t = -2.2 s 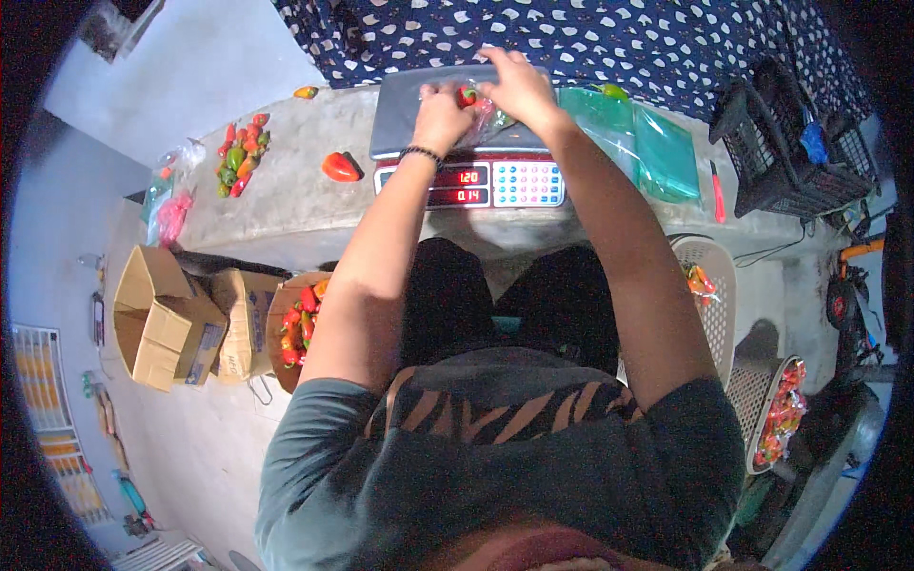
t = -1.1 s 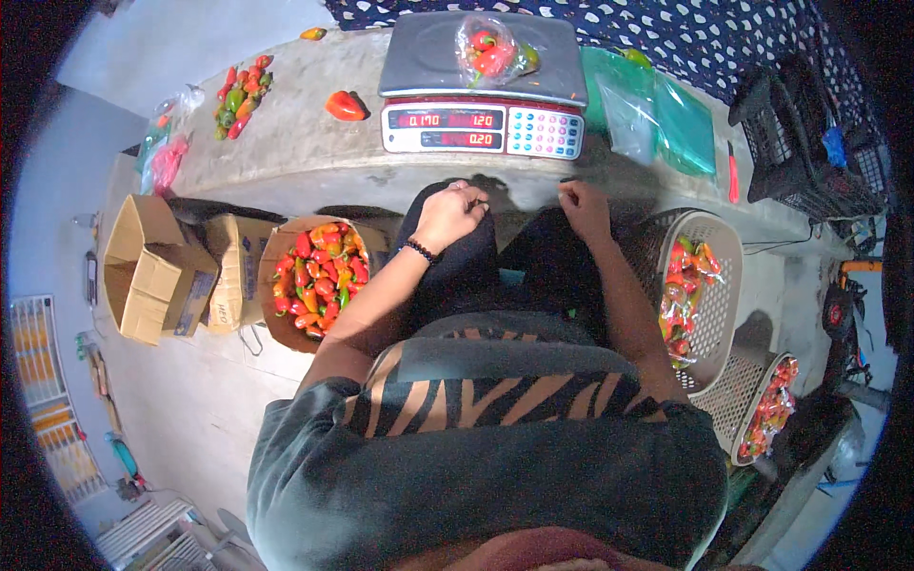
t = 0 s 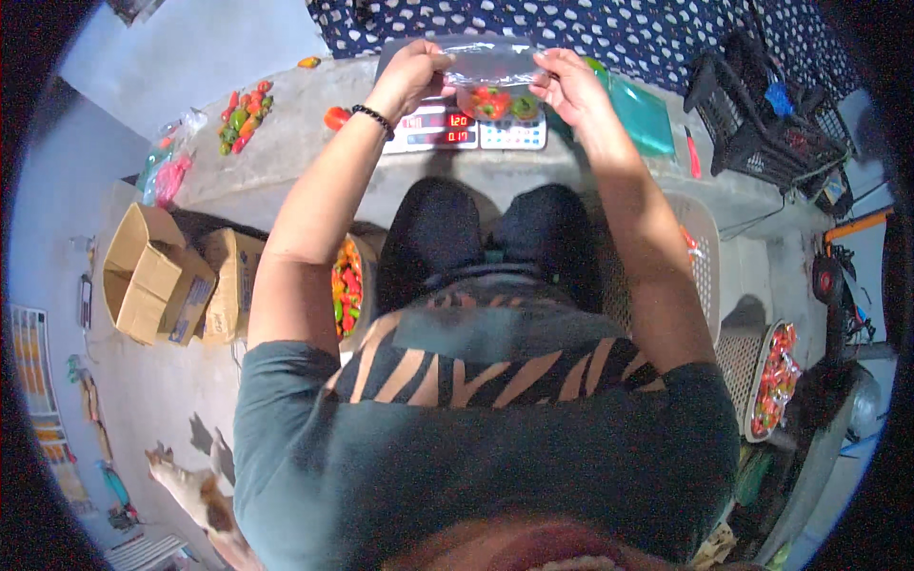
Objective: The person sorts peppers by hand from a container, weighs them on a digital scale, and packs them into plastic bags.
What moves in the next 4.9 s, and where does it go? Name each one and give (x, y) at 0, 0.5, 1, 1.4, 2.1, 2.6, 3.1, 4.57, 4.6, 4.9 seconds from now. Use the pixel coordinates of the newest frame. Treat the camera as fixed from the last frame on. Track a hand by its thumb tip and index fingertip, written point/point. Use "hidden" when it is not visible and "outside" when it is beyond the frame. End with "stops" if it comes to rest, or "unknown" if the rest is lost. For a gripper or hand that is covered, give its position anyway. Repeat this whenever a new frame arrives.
clear plastic bag of peppers: (496, 97) (495, 210) (487, 228) (483, 237) (477, 224) (460, 238) (453, 227) (457, 246) (456, 252) (457, 296)
left hand: (450, 63)/(442, 62) (442, 261)/(438, 263) (428, 136)/(427, 133) (446, 176)/(457, 161) (413, 126)/(411, 122) (429, 125)/(421, 116) (412, 246)/(426, 127) (468, 225)/(477, 187) (466, 238)/(482, 188) (491, 286)/(493, 243)
right hand: (537, 59)/(544, 57) (539, 239)/(546, 234) (597, 152)/(600, 154) (560, 137)/(555, 140) (541, 116)/(520, 99) (564, 165)/(604, 105) (383, 107)/(374, 122) (402, 160)/(394, 156) (404, 132)/(398, 141) (387, 165)/(380, 177)

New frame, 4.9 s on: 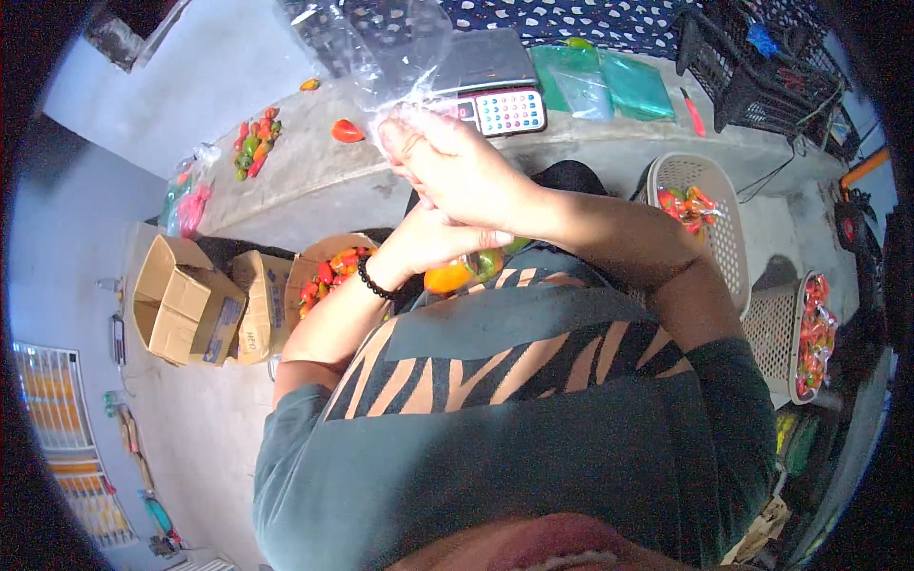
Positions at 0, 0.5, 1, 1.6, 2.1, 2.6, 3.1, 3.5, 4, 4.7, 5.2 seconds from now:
clear plastic bag of peppers: (468, 261) (474, 238) (474, 225) (482, 235) (452, 120) (492, 133) (485, 115) (471, 102) (472, 122) (461, 125) (493, 133)
left hand: (501, 248)/(499, 210) (489, 198)/(499, 217) (484, 180)/(494, 178) (504, 199)/(510, 218) (389, 69)/(412, 87) (448, 58)/(453, 92) (428, 54)/(433, 95) (419, 55)/(438, 68) (427, 63)/(434, 101) (413, 83)/(424, 119) (448, 91)/(453, 128)
right hand: (378, 135)/(377, 150) outside (428, 172)/(419, 152) (411, 43)/(417, 82) (458, 175)/(448, 112) (518, 86)/(472, 95) (530, 77)/(493, 76) (498, 142)/(501, 89) (509, 120)/(479, 123) (513, 116)/(482, 104) (508, 120)/(467, 131)

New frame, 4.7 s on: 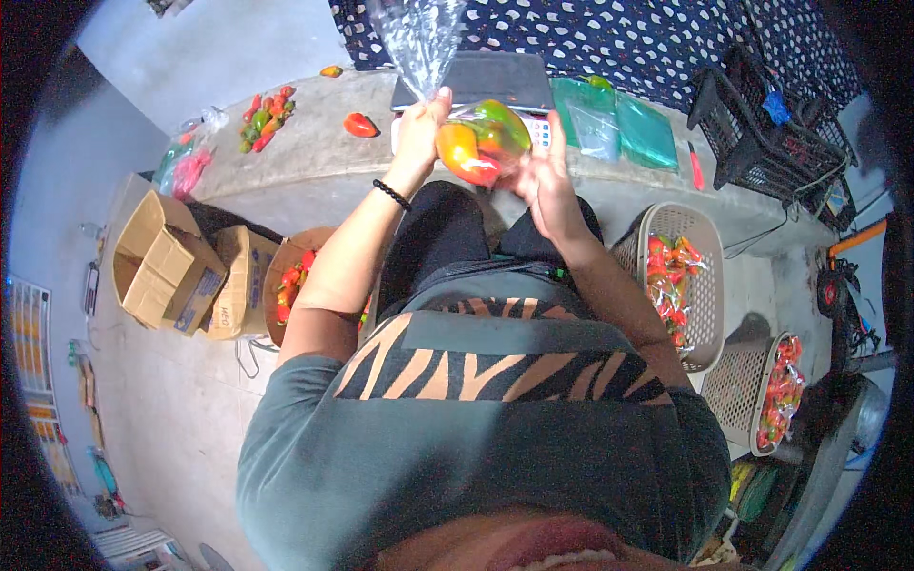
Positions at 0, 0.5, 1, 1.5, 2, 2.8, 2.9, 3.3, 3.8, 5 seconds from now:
clear plastic bag of peppers: (483, 143) (511, 157) (509, 144) (474, 151) (476, 191) (442, 277) (437, 275) (431, 284) (425, 280) (412, 278)
left hand: (444, 92)/(446, 129) (479, 108)/(475, 144) (458, 99)/(471, 126) (433, 90)/(446, 116) (488, 122)/(491, 146) (489, 233)/(490, 235) (491, 229)/(492, 239) (500, 226)/(494, 235) (483, 225)/(483, 245) (458, 219)/(457, 233)
right hand: (535, 145)/(506, 127) (526, 146)/(486, 149) (525, 167)/(518, 124) (501, 174)/(523, 127) (482, 182)/(453, 194) (511, 224)/(507, 251) (508, 204)/(474, 227) (518, 226)/(527, 220) (518, 230)/(515, 182) (534, 231)/(540, 216)

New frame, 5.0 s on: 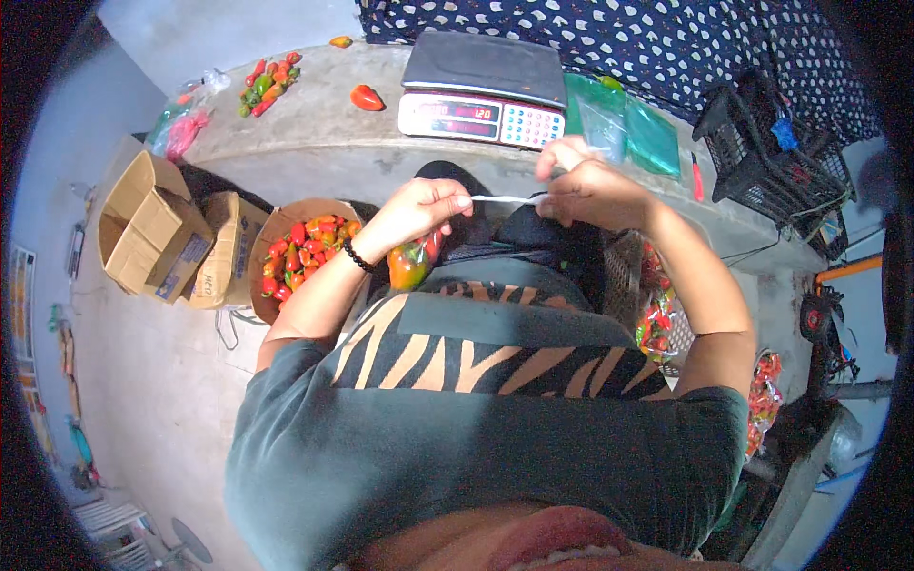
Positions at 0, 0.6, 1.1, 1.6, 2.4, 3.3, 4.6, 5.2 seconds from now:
clear plastic bag of peppers: (414, 258) (430, 242) (482, 232) (459, 195) (503, 120) (489, 147) (634, 0) (602, 156)
left hand: (467, 202)/(464, 215) (466, 175)/(464, 183) (495, 200)/(499, 204) (479, 156)/(472, 160) (497, 89)/(489, 92) (511, 86)/(509, 86) (587, 36)/(589, 27) (556, 20)/outside
right hand: (546, 221)/(552, 207) (546, 147)/(553, 132) (541, 121)/(517, 116) (552, 117)/(557, 121) (546, 90)/(536, 105) (538, 96)/(535, 103) (622, 55)/(598, 48) (578, 59)/(579, 37)

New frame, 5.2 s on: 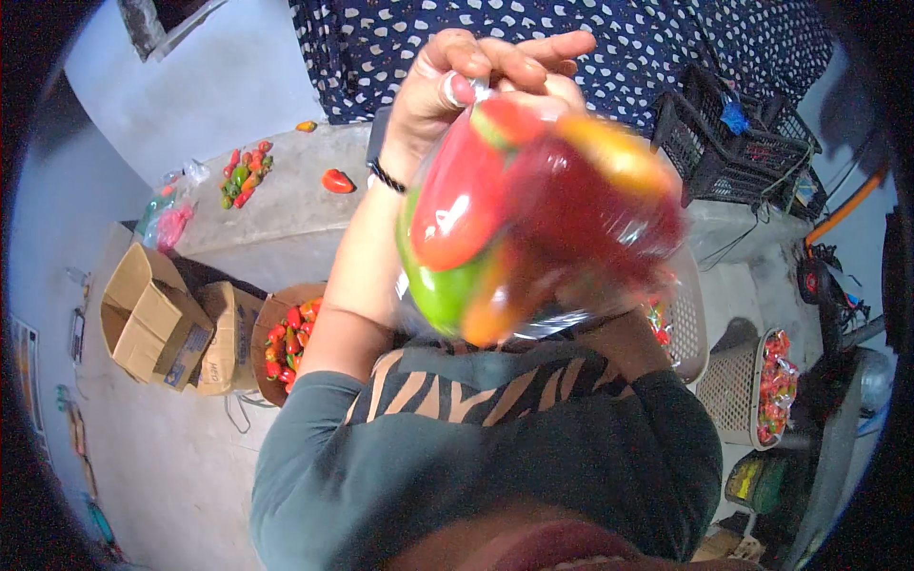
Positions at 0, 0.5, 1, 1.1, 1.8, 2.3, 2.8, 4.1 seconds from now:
clear plastic bag of peppers: (531, 221) (526, 282) (522, 290) (524, 291) (521, 285) (526, 280) (520, 281) (518, 281)
left hand: (472, 107)/(476, 81) (498, 271)/(511, 270) (498, 282)/(505, 276) (497, 291)/(502, 283) (500, 265)/(514, 265) (517, 256)/(524, 248) (520, 260)/(524, 252) (520, 248)/(522, 249)
right hand: (498, 138)/(494, 118) (518, 250)/(516, 244) (507, 261)/(508, 257) (502, 262)/(504, 255) (512, 255)/(511, 257) (521, 242)/(519, 246) (529, 252)/(531, 256) (537, 249)/(544, 226)

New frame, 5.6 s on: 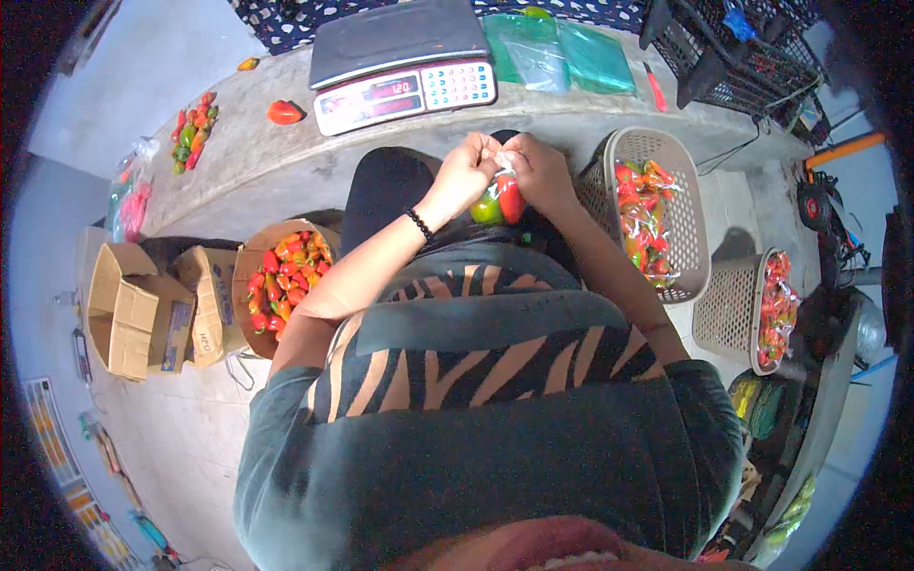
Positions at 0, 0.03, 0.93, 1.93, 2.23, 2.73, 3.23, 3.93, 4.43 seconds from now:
right hand: (511, 153)/(510, 149) (511, 153)/(510, 149) (507, 185)/(498, 167) (492, 155)/(496, 149) (503, 153)/(510, 144) (504, 160)/(509, 147) (517, 165)/(519, 157) (511, 170)/(508, 155) (514, 163)/(519, 150)

